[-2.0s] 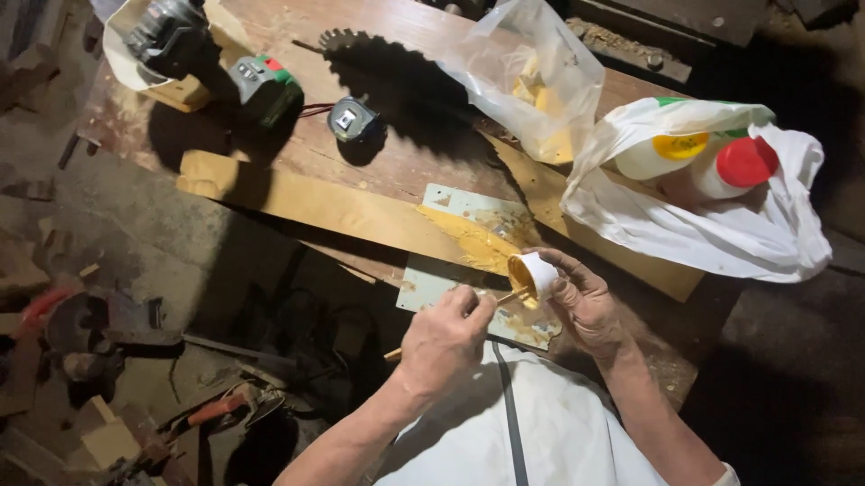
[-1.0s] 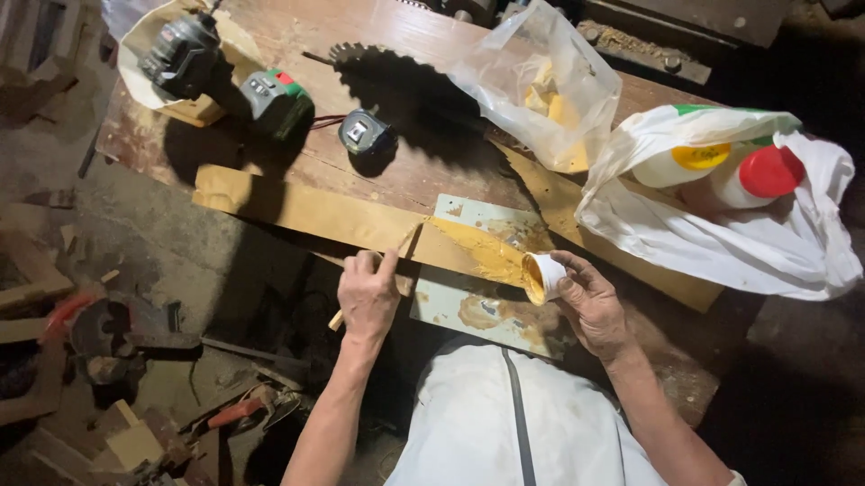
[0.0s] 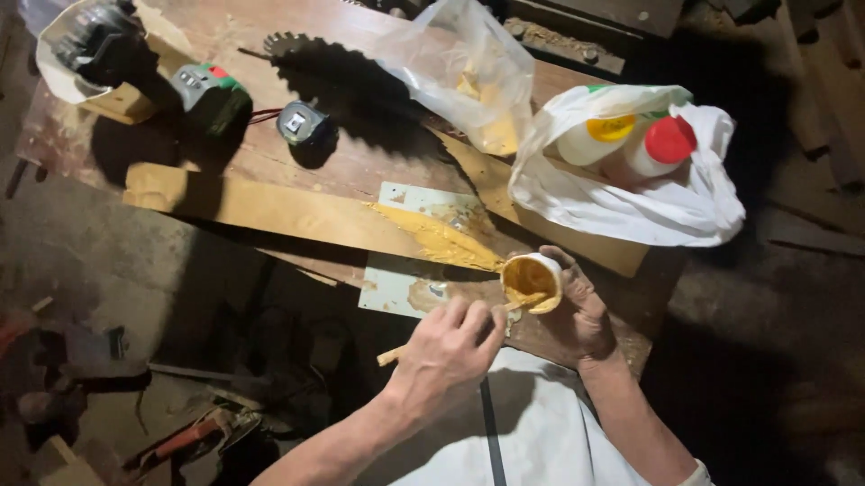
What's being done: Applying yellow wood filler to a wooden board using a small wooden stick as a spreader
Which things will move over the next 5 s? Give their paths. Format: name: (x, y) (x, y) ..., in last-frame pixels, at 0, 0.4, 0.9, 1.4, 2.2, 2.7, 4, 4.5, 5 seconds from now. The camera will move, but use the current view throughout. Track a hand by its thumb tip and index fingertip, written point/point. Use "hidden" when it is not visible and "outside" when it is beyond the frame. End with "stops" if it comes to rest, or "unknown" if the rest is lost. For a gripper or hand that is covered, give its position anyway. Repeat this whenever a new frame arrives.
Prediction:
small white cup of yellow filler: (531, 282) (529, 288) (524, 283) (506, 277) (501, 278) (507, 277) (538, 286) (552, 296) (567, 294)
thin wooden spreader stick: (457, 328) (455, 323) (437, 312) (447, 331) (321, 270) (331, 261) (397, 303) (414, 297) (407, 320)
left hand: (483, 328)/(496, 307) (480, 310)/(488, 303) (461, 306)/(473, 293) (460, 320)/(472, 315) (327, 266)/(338, 245) (337, 259)/(349, 239) (403, 300)/(419, 283) (423, 296)/(426, 290) (412, 322)/(413, 321)
right hand: (563, 277)/(542, 251) (557, 287)/(545, 260) (546, 285)/(531, 254) (527, 284)/(512, 254) (522, 279)/(511, 252) (526, 276)/(515, 249) (560, 290)/(550, 261) (573, 297)/(564, 264) (606, 305)/(579, 267)

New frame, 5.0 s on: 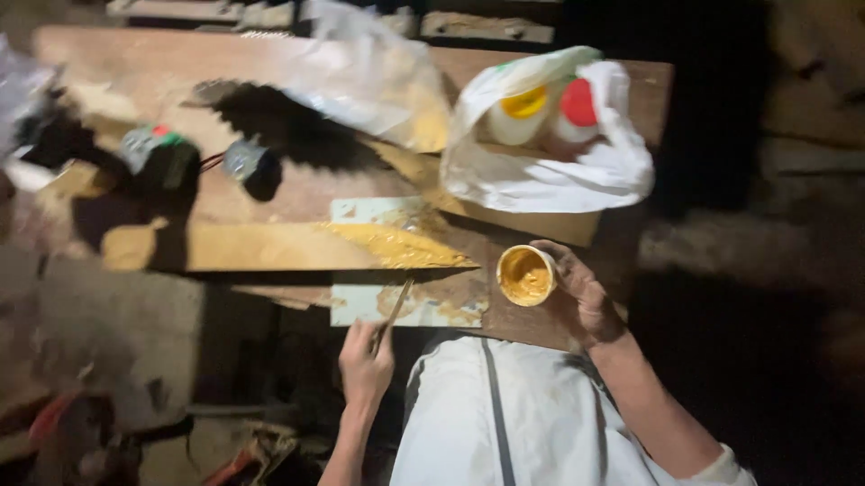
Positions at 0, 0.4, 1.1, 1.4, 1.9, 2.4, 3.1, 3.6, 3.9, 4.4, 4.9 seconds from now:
small white cup of yellow filler: (526, 275) (525, 285) (525, 271) (522, 274) (524, 279) (520, 279) (509, 279) (508, 282) (501, 279) (532, 265) (533, 273)
thin wooden spreader stick: (384, 328) (427, 313) (401, 335) (393, 312) (389, 333) (447, 335) (427, 318) (457, 348) (465, 354) (413, 312) (404, 307)
left hand: (389, 329)/(391, 328) (454, 303)/(466, 291) (431, 319)/(438, 304) (395, 311)/(411, 297) (392, 330)/(405, 320) (470, 335)/(482, 315) (444, 313)/(458, 299) (470, 341)/(484, 324) (478, 336)/(488, 319) (419, 315)/(426, 298) (410, 305)/(424, 296)
right hand: (563, 281)/(535, 246) (556, 271)/(530, 248) (545, 270)/(535, 244) (544, 273)/(533, 248) (550, 276)/(535, 251) (546, 287)/(532, 247) (532, 292)/(519, 251) (529, 300)/(517, 262) (526, 298)/(517, 259) (556, 287)/(552, 240) (556, 293)/(549, 248)

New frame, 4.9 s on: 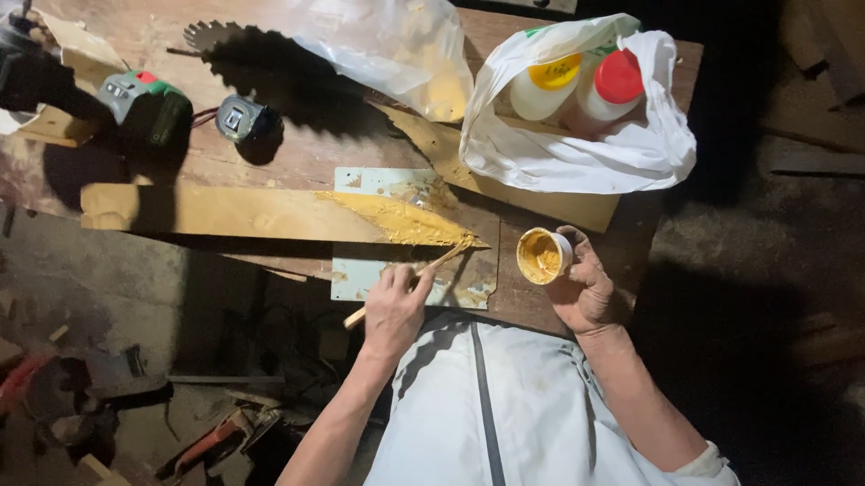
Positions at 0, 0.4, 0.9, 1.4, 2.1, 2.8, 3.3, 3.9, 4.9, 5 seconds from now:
small white cup of yellow filler: (543, 255) (545, 256) (551, 256) (543, 257) (541, 257) (526, 263) (516, 264) (510, 267) (502, 261) (501, 261)
thin wooden spreader stick: (408, 283) (423, 284) (379, 281) (391, 285) (373, 309) (440, 302) (442, 309) (447, 328) (427, 306) (430, 310)
left hand: (414, 281)/(429, 273) (431, 280)/(447, 273) (380, 284)/(400, 272) (394, 286)/(415, 274) (371, 310)/(391, 298) (461, 292)/(476, 280) (455, 311)/(470, 286) (471, 323)/(482, 307) (444, 298)/(458, 283) (447, 303)/(461, 285)
right hand: (566, 277)/(562, 231) (569, 276)/(563, 230) (575, 277)/(566, 231) (569, 279)/(554, 232) (574, 272)/(551, 225) (556, 274)/(540, 232) (541, 280)/(530, 235) (523, 287)/(523, 253) (525, 293)/(527, 244) (520, 292)/(523, 243)

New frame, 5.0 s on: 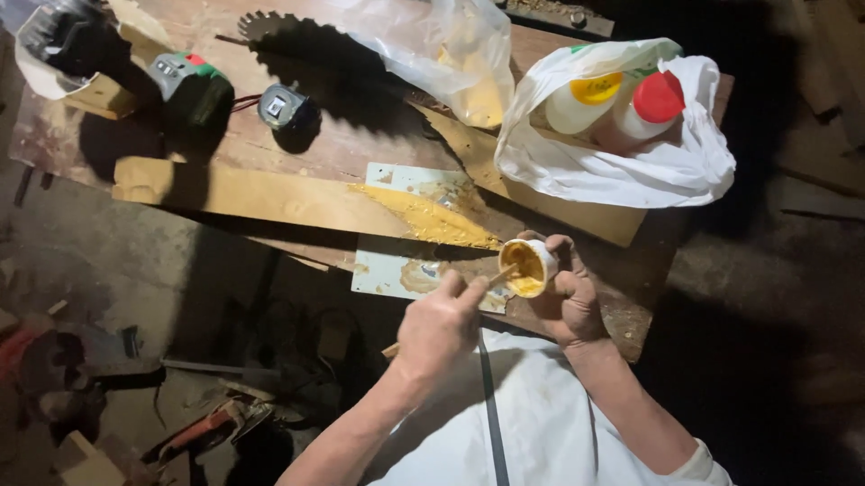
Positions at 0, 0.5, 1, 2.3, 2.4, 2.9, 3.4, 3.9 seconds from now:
thin wooden spreader stick: (453, 309) (466, 309) (452, 308) (356, 261) (358, 266) (378, 268) (360, 279) (338, 285)
left hand: (470, 303)/(486, 287) (478, 307)/(484, 304) (461, 306)/(463, 303) (365, 252)/(378, 245) (361, 264)/(380, 247) (382, 268)/(389, 256) (360, 275)/(375, 259) (344, 275)/(360, 261)
right hand: (542, 299)/(550, 251) (549, 299)/(542, 251) (549, 297)/(544, 248) (557, 291)/(552, 246) (559, 289)/(553, 245) (560, 273)/(549, 234) (575, 268)/(552, 234) (565, 269)/(539, 240)

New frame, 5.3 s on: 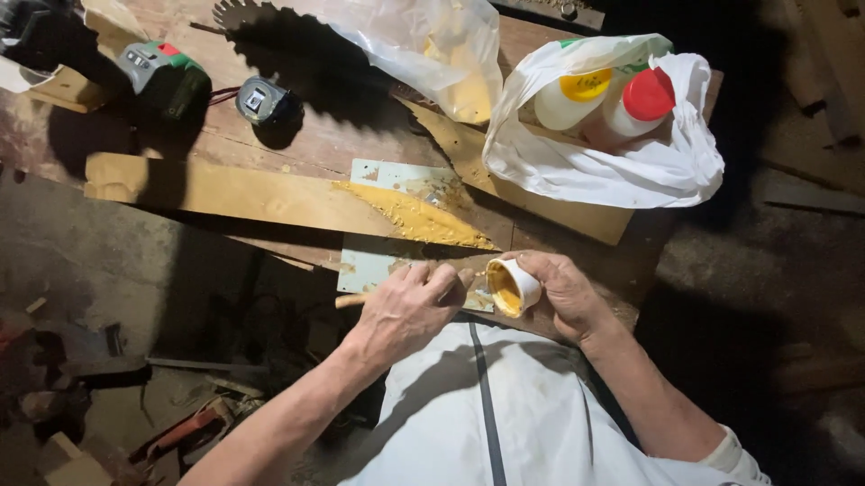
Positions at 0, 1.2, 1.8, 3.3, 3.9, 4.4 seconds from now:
small white cup of yellow filler: (512, 286) (542, 261) (541, 282) stops
thin wooden spreader stick: (409, 288) (397, 292) (388, 280) (386, 244) (405, 278) (361, 272)
left hand: (451, 290)/(451, 292) (408, 299)/(429, 271) (396, 280)/(409, 255) (407, 245)/(421, 237) (426, 273)/(445, 260) (361, 271)/(382, 248)
right hand: (520, 258)/(501, 264) (563, 240)/(528, 232) (566, 261)/(536, 251) (574, 262)/(546, 255) stops

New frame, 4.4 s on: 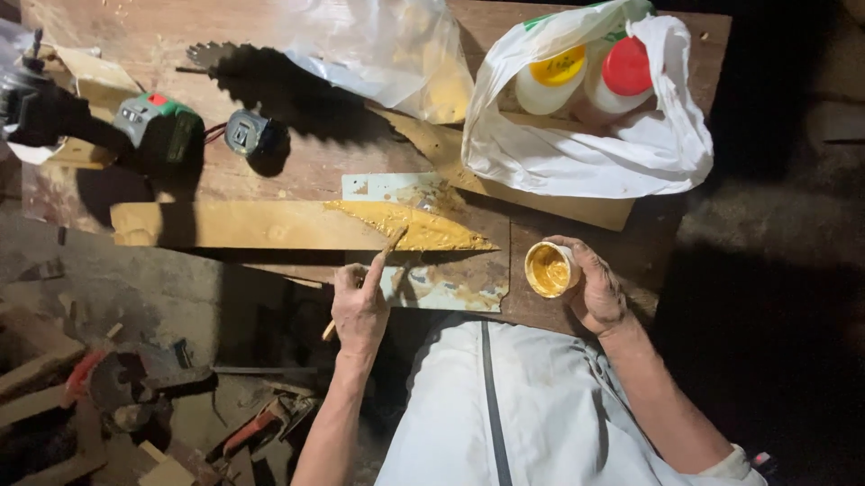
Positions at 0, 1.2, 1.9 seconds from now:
thin wooden spreader stick: (365, 283) (419, 291) (471, 316)
left hand: (366, 282)/(381, 258) (431, 289)/(442, 268) (472, 317)/(490, 311)
right hand: (578, 244)/(551, 240) (591, 281)/(564, 237) (606, 289)/(571, 241)

